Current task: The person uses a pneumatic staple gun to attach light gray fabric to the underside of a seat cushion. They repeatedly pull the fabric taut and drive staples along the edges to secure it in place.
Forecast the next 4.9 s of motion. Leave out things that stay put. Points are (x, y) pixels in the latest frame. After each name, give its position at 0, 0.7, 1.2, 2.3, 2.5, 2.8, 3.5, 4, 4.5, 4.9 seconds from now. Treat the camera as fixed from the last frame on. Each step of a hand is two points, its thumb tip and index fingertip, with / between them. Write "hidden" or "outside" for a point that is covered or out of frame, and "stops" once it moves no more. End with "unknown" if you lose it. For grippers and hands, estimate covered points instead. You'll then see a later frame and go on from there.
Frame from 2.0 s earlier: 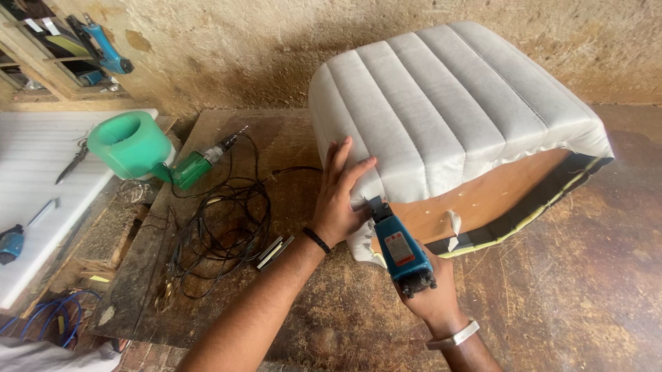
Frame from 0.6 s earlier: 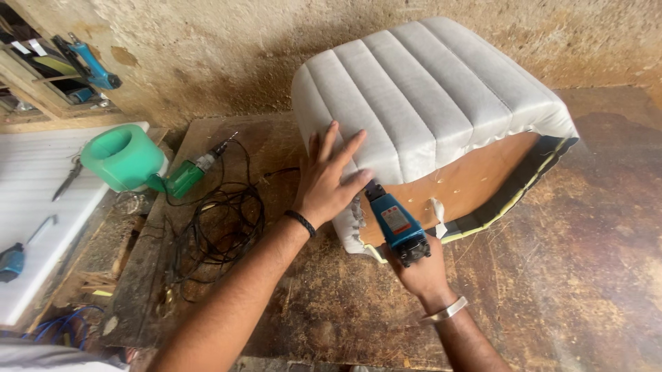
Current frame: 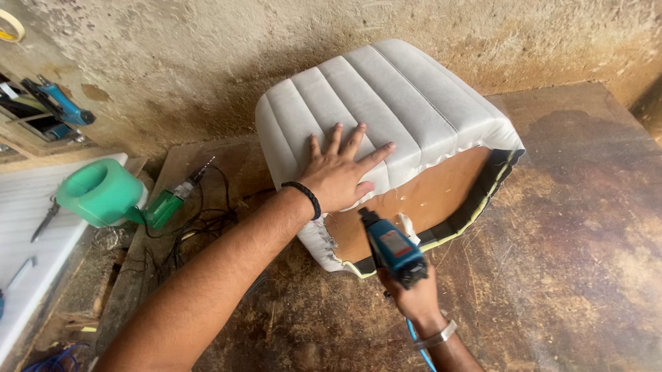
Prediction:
blue pneumatic staple gun: (394, 249) (426, 216) (410, 223) (407, 223) (414, 221) (416, 218) (487, 233) (458, 247) (447, 271) (426, 281)
left hand: (375, 186)/(394, 145) (376, 185)/(395, 144) (375, 154)/(386, 142) (369, 144)/(382, 141) (366, 141)/(381, 140) (359, 137)/(375, 139) (454, 283)/(433, 224) (422, 276)/(406, 235) (278, 279)/(278, 266) (279, 279)/(275, 267)
right hand: (383, 273)/(388, 261) (415, 237)/(420, 225) (394, 247)/(401, 241) (395, 245)/(404, 243) (403, 246)/(412, 246) (410, 243)/(417, 239) (488, 262)/(457, 240) (465, 273)/(442, 249) (456, 287)/(448, 266) (436, 297)/(425, 275)

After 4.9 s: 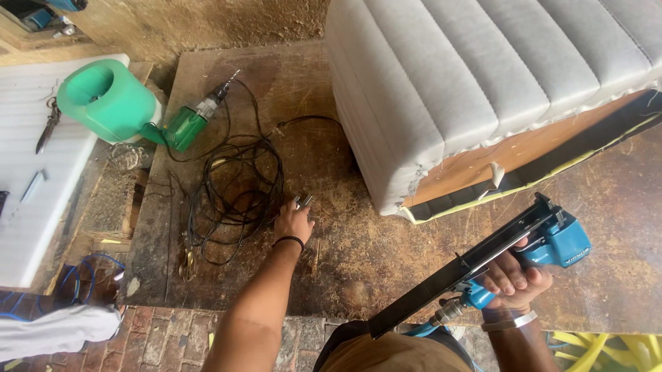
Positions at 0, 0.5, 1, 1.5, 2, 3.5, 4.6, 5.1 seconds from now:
light gray upholstered seat cushion: (486, 88) (486, 88) (486, 88) (486, 88) (486, 88) (486, 88) (508, 102) (513, 109)
blue pneumatic staple gun: (522, 253) (526, 254) (520, 252) (536, 254) (573, 242) (570, 221) (588, 237) (588, 237)
strip of silver staples: hidden (288, 212) (254, 218) (496, 261) outside hidden hidden hidden
left hand: (310, 225)/(305, 212) (282, 226)/(281, 213) (247, 216)/(243, 194) (458, 258)/(462, 241) (649, 302)/outside (611, 241)/(630, 233) (374, 132)/(328, 111) (344, 208)/(349, 198)
right hand: (533, 272)/(522, 247) (541, 278)/(526, 257) (548, 283)/(528, 257) (603, 302)/(577, 271) (644, 293)/(620, 263) outside/(621, 241) (652, 70)/(649, 68) (448, 129)/(452, 137)

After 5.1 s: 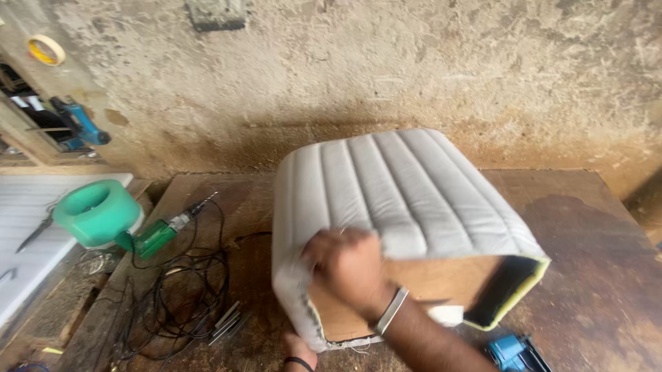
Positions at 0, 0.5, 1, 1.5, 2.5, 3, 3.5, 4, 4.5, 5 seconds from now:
light gray upholstered seat cushion: (403, 232) (399, 229) (422, 217) (416, 208) (409, 208) stops
blue pneumatic staple gun: (515, 355) (515, 355) (515, 355) (515, 355) (507, 284) (512, 277) (498, 342) stops
left hand: (288, 308)/(295, 297) (334, 214)/(325, 189) (457, 230)/(435, 184) (495, 232)/(484, 190) (467, 240)/(486, 198) (473, 243)/(484, 197) (362, 225)/(349, 193) (359, 187)/(345, 161) (422, 242)/(432, 213) (410, 250)/(437, 236)
right hand: (310, 251)/(311, 258) (472, 294)/(438, 291) (504, 233)/(473, 231) (464, 241)/(440, 245) (468, 303)/(467, 295) (475, 301)/(470, 290) (424, 349)/(423, 336) (416, 244)/(432, 224) (418, 248)/(426, 226) (440, 326)/(444, 325)

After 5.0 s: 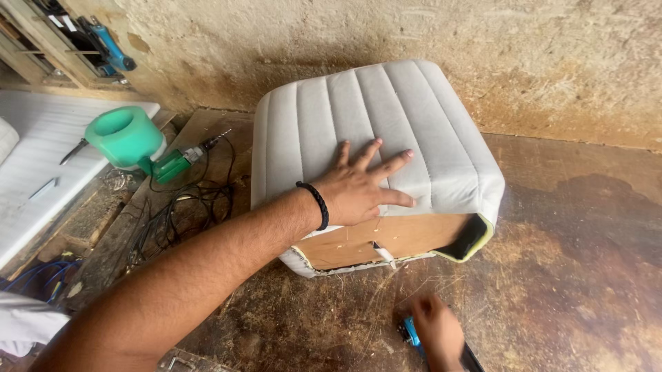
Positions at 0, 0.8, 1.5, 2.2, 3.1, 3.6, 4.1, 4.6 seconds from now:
blue pneumatic staple gun: (426, 339) (412, 263) (451, 341) (513, 346) (513, 346) (462, 333) (544, 261) (520, 249)
left hand: (378, 217)/(412, 207) (376, 216)/(414, 204) (457, 177)/(470, 146) (472, 178)/(488, 153) (466, 189)/(484, 153) (469, 188)/(485, 151) (470, 188)/(490, 153) (472, 189)/(491, 154)
right hand: (417, 301)/(423, 301) (394, 278)/(403, 278) (419, 343)/(443, 322) (463, 192)/(469, 190) (406, 322)/(429, 312) (424, 340)/(448, 317) (464, 263)/(469, 248) (458, 250)/(460, 243)

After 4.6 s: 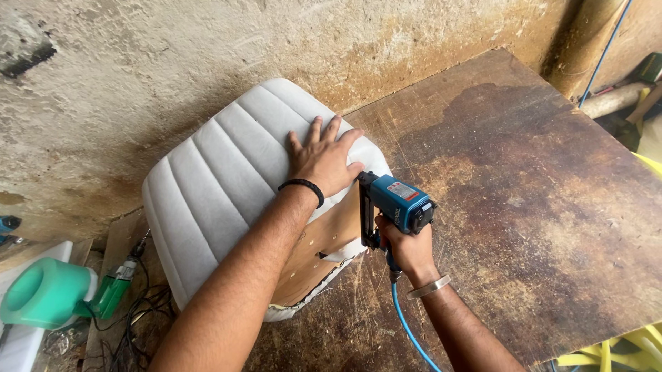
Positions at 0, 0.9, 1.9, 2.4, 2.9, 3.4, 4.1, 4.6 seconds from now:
blue pneumatic staple gun: (395, 207) (370, 219) (404, 210) (416, 227) (432, 282) stops
left hand: (361, 169)/(359, 132) (356, 140)/(360, 129) (338, 132)/(357, 120) (337, 126)/(356, 113) (204, 296)/(192, 234) (246, 293)/(213, 259) (247, 292)/(196, 260) (250, 286)/(196, 262)
right hand: (381, 223)/(381, 216) (367, 235)/(367, 219) (391, 231)/(389, 216) (408, 239)/(411, 235) (341, 309)/(335, 286) (244, 289)/(250, 290) (266, 282)/(266, 283) (342, 303)/(347, 290)

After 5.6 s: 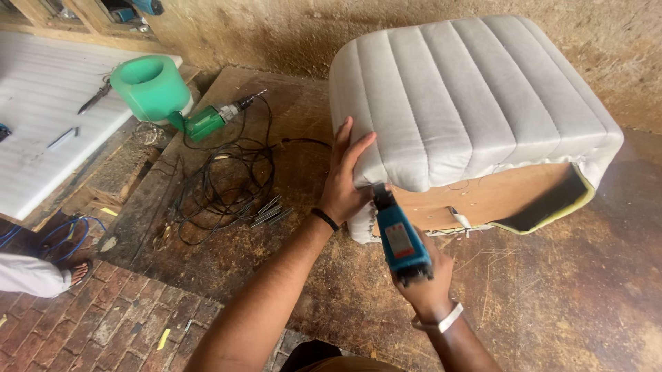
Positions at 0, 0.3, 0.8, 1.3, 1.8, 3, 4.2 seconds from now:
blue pneumatic staple gun: (400, 238) (395, 230) (394, 231) (396, 240) (398, 233) (424, 229) (402, 230)
left hand: (392, 187)/(372, 135) (388, 180)/(370, 131) (361, 188)/(372, 131) (353, 175)/(371, 130) (407, 141)/(404, 110) (387, 187)/(445, 125) (392, 171)/(416, 139)
right hand: (393, 255)/(406, 228) (386, 248)/(400, 219) (388, 250)/(406, 219) (390, 251)/(404, 231) (391, 251)/(407, 228) (400, 242)/(415, 233) (383, 238)/(390, 243)

